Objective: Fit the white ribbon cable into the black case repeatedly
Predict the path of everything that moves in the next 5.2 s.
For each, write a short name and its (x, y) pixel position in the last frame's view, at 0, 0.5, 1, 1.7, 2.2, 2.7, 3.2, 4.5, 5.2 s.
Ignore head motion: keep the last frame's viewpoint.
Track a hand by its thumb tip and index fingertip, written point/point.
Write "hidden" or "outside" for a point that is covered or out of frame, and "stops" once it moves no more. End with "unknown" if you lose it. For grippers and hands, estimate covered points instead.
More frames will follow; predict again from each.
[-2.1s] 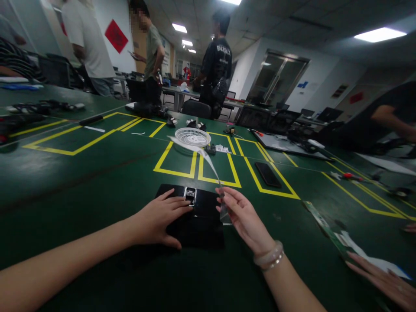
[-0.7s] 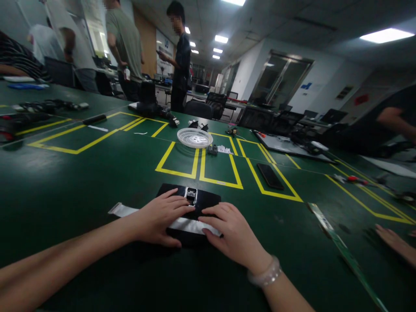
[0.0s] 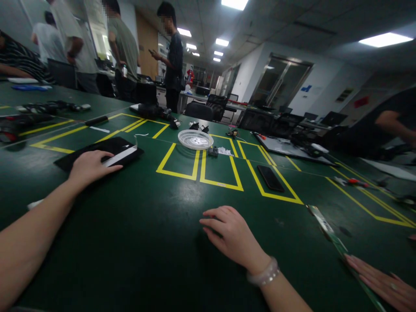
black plastic case: (99, 158) (63, 166) (64, 166) (64, 166) (63, 165) (161, 179) (188, 220) (189, 218) (94, 160)
white ribbon cable: (104, 163) (80, 163) (98, 169) (179, 205) (208, 173) (234, 165) (210, 175) (179, 225) (101, 164)
left hand: (124, 164)/(111, 157) (104, 163)/(82, 158) (121, 164)/(115, 153) (165, 191)/(171, 177) (101, 164)/(71, 160) (154, 189)/(153, 164) (172, 252)/(193, 210) (176, 251)/(194, 214) (124, 164)/(106, 156)
right hand: (207, 228)/(200, 224) (207, 229)/(200, 225) (207, 229)/(199, 224) (208, 223)/(202, 212) (232, 195)/(231, 188) (247, 190)/(245, 183) (234, 196)/(232, 186) (206, 227)/(201, 226) (210, 223)/(205, 222)

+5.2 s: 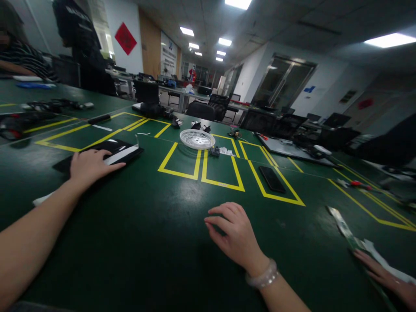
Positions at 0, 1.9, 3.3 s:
black plastic case: (98, 159) (70, 164) (190, 215)
white ribbon cable: (104, 162) (234, 176) (184, 218)
left hand: (126, 162)/(109, 155) (106, 165)/(89, 170) (183, 237)/(191, 230)
right hand: (211, 223)/(206, 222) (240, 194)/(239, 189) (208, 232)/(200, 227)

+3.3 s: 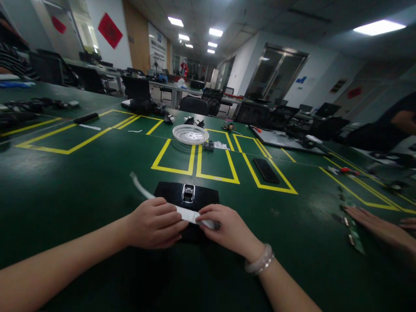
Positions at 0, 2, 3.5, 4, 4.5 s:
black plastic case: (185, 211) hidden (44, 167) (44, 167) (68, 162)
white ribbon cable: (179, 213) hidden (173, 209) (218, 166) (239, 182)
right hand: (204, 225)/(196, 221) (206, 216)/(200, 212) (197, 229)/(191, 208) (232, 186)/(230, 179) (238, 186)/(236, 184)

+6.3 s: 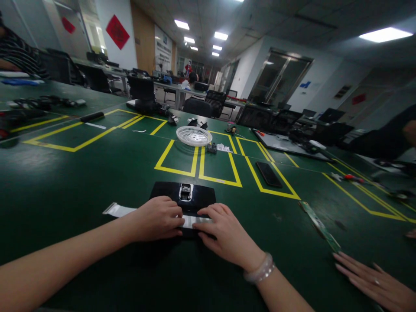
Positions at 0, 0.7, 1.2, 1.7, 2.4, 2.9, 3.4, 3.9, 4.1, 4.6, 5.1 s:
black plastic case: (183, 209) (174, 195) (75, 154) (47, 163) (52, 163) (52, 163) (52, 163) (57, 164) (107, 159) (180, 205) (179, 203)
white ribbon cable: (176, 220) (167, 203) (84, 157) (66, 162) (174, 205) (178, 210) (186, 186) (225, 160) (230, 172) (237, 186) (213, 170)
left hand: (180, 231)/(181, 224) (174, 217)/(180, 189) (107, 158)/(89, 151) (95, 158)/(78, 157) (168, 207)/(183, 196) (170, 214)/(184, 204) (103, 160)/(78, 154) (98, 159)/(81, 152) (129, 163)/(114, 151) (175, 230)/(188, 200) (177, 217)/(194, 199)
right hand: (202, 232)/(193, 226) (208, 220)/(199, 214) (207, 221)/(199, 217) (206, 222)/(200, 221) (201, 228)/(193, 210) (202, 227)/(196, 216) (221, 198)/(225, 202) (235, 189)/(233, 190) (236, 189)/(234, 191) (238, 188)/(236, 192) (223, 197)/(220, 196)

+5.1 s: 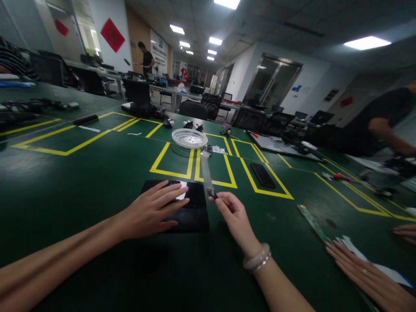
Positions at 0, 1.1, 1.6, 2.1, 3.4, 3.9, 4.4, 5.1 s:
black plastic case: (174, 206) (174, 206) (174, 206) (174, 206) (66, 158) (51, 164) (31, 171) (31, 171)
white ribbon cable: (207, 172) (169, 214) (170, 213) (170, 214) (77, 161) (68, 165) (59, 168) (168, 217)
left hand: (171, 220)/(188, 201) (167, 217)/(171, 217) (168, 217)/(173, 218) (170, 221)/(174, 219) (100, 161)/(81, 152) unknown
right hand: (216, 199)/(214, 198) (198, 223)/(193, 219) (193, 228)/(188, 219) (192, 230)/(186, 219) (204, 215)/(199, 208) (203, 218)/(197, 210) (202, 219)/(196, 210) (194, 236)/(192, 229)

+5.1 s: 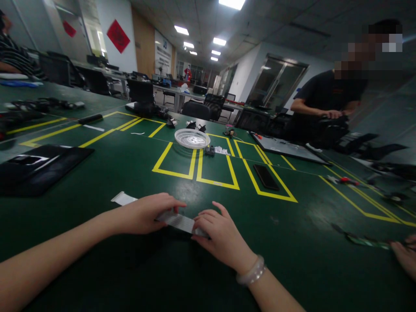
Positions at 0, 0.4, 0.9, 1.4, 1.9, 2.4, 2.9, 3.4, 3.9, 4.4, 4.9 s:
black plastic case: (40, 169) (40, 169) (37, 169) (108, 193) (183, 218) (179, 211) (179, 211) (179, 211) (166, 187) (73, 160) (49, 167)
white ribbon cable: (170, 218) (178, 190) (221, 179) (230, 191) (230, 190) (188, 170) (171, 219) (169, 219) (156, 194) (84, 162) (67, 166)
left hand: (162, 223)/(184, 207) (149, 184)/(151, 165) (82, 162)/(47, 160) unknown
right hand: (195, 238)/(193, 230) (205, 214)/(205, 203) (228, 192)/(225, 187) (231, 191)/(230, 189) (231, 190)/(230, 187) (207, 215)/(202, 204) (201, 231)/(193, 226) (199, 229)/(192, 220) (205, 220)/(200, 215) (206, 221)/(202, 217) (206, 224)/(201, 219)

